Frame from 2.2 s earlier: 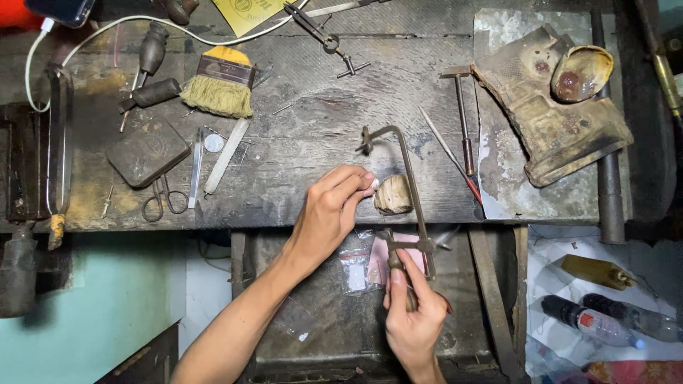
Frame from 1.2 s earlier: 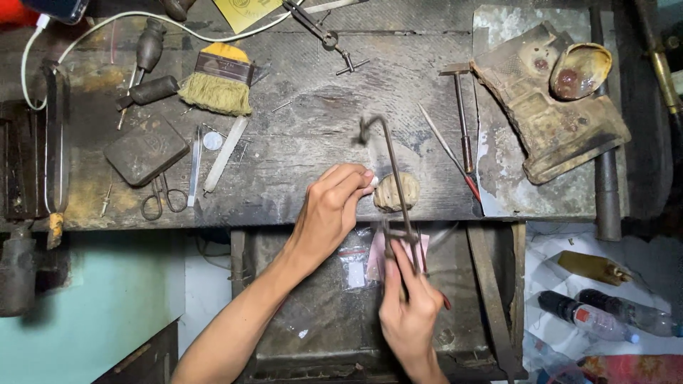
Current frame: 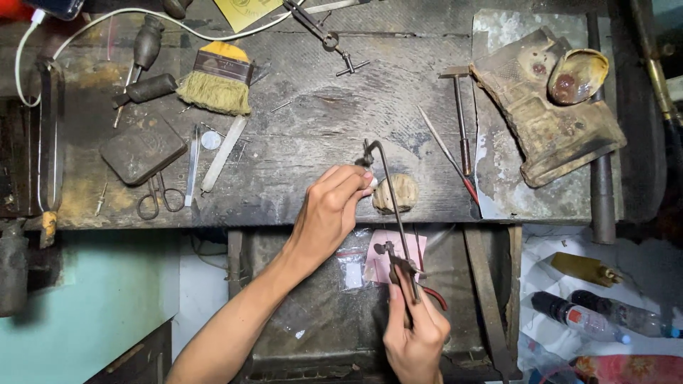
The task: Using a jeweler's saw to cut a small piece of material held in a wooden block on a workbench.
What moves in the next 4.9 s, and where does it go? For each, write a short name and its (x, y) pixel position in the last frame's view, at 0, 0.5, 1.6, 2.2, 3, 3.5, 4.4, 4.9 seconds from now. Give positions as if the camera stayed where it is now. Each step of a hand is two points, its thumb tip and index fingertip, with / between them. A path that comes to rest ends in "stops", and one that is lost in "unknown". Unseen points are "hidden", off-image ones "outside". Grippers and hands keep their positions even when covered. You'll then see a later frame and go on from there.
jeweler's saw: (398, 217) (408, 199) (393, 205) (395, 217) (401, 191) (398, 185) (401, 211) (396, 190)
right hand: (395, 290)/(400, 268) (396, 272)/(403, 250) (393, 279)/(396, 258) (395, 293)/(398, 274) (396, 266)/(400, 243) (393, 257)/(395, 232) (393, 285)/(400, 260) (388, 261)/(393, 237)

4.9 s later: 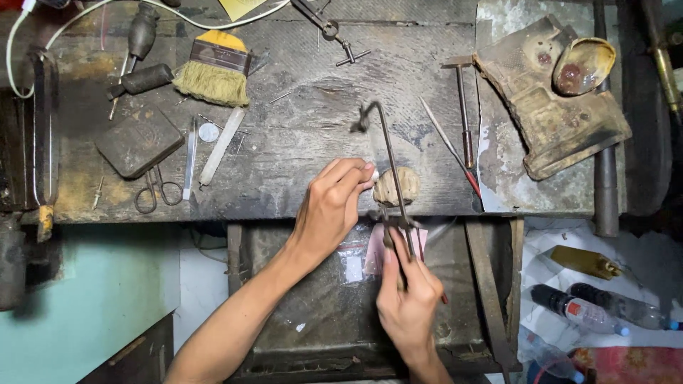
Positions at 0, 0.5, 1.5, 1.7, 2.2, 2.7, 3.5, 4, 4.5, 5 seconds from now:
jeweler's saw: (397, 183) (395, 197) (404, 196) (407, 185) (402, 180) (401, 186) (398, 179) (401, 211) (407, 200) (401, 190)
right hand: (389, 255)/(394, 231) (389, 272)/(394, 247) (395, 268)/(401, 246) (396, 261)/(403, 238) (392, 253)/(396, 230) (390, 260)/(396, 236) (387, 254)/(395, 230) (391, 284)/(398, 262) (396, 273)/(402, 252) (393, 264)/(398, 242)

